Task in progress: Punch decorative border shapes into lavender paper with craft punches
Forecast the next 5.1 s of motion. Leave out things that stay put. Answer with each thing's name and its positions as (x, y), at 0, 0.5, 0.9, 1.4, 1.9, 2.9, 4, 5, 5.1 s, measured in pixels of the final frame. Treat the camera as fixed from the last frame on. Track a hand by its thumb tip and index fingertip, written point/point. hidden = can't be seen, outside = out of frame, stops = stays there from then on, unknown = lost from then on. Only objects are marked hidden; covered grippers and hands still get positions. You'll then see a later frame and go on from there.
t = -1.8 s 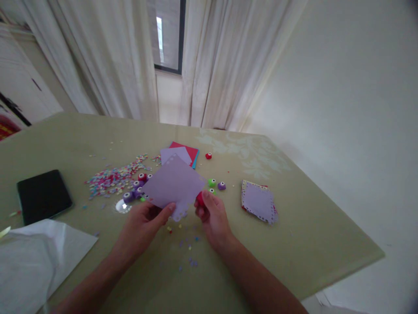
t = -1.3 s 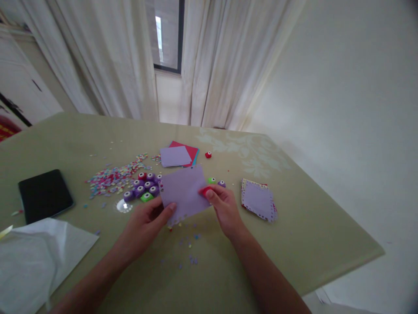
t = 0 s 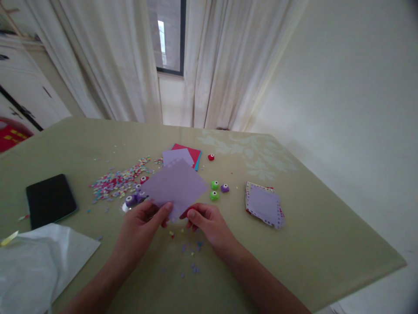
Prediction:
lavender paper sheet with punched border: (176, 188) (180, 193) (183, 194) (183, 195) (183, 194) (181, 195) (177, 186) stops
red craft punch: (190, 213) (193, 213) (188, 216) (188, 216) (188, 216) (217, 199) (187, 214) (195, 209) (195, 209)
left hand: (174, 204)/(164, 221) (177, 210)/(170, 225) (179, 212)/(172, 228) (179, 212)/(172, 228) (180, 211)/(173, 226) (177, 211)/(170, 226) (169, 201)/(165, 219) (180, 210)/(173, 219) (180, 210)/(174, 219)
right hand: (186, 210)/(181, 219) (192, 206)/(189, 221) (186, 209)/(189, 225) (185, 209)/(187, 222) (183, 211)/(186, 222) (219, 198)/(208, 196) (184, 214)/(179, 220) (197, 201)/(193, 216) (196, 201)/(194, 217)

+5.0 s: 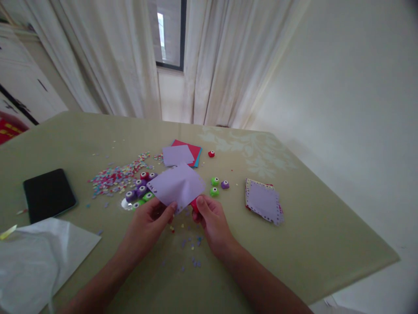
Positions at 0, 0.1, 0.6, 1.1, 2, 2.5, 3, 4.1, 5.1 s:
red craft punch: (196, 205) (196, 205) (195, 204) (195, 206) (192, 207) (190, 209) (190, 215) (193, 202) (188, 211)
left hand: (180, 205)/(174, 214) (181, 206)/(175, 214) (183, 208)/(177, 218) (181, 206)/(175, 217) (181, 208)/(175, 221) (182, 208)/(176, 225) (183, 210)/(178, 222) (183, 212)/(175, 228) (183, 207)/(177, 220)
right hand: (198, 196)/(194, 212) (197, 197)/(194, 213) (197, 197)/(194, 212) (196, 197)/(193, 212) (193, 200)/(191, 214) (190, 202)/(189, 217) (184, 216)/(180, 221) (192, 200)/(191, 203) (184, 209)/(183, 217)

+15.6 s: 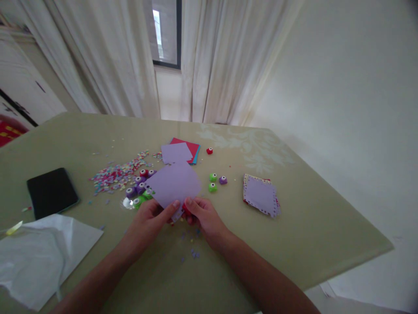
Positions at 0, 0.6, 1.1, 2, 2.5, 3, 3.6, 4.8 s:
red craft punch: (187, 207) (187, 206) (187, 206) (183, 206) (184, 206) (183, 205) (182, 205) (210, 190)
right hand: (186, 197)/(185, 214) (186, 197)/(184, 215) (187, 196)/(185, 215) (184, 200)/(181, 214) (186, 198)/(184, 212) (182, 201)/(181, 213) (182, 202)/(181, 212) (200, 192)/(204, 189)

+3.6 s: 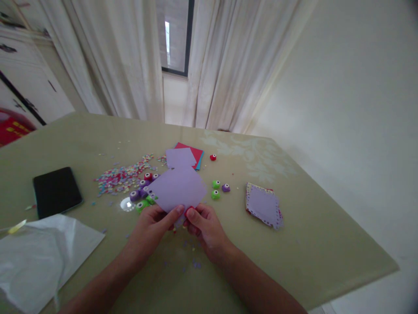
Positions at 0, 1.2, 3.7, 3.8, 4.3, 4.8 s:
lavender paper sheet with punched border: (177, 191) (176, 186) hidden (168, 183) (171, 187) (174, 189)
red craft punch: (189, 213) (214, 198) (222, 199) stops
right hand: (188, 209)/(185, 219) (203, 199)/(207, 196) (199, 207)/(197, 203) (198, 207)/(195, 203) (190, 225)/(193, 204) (192, 224)/(195, 205)

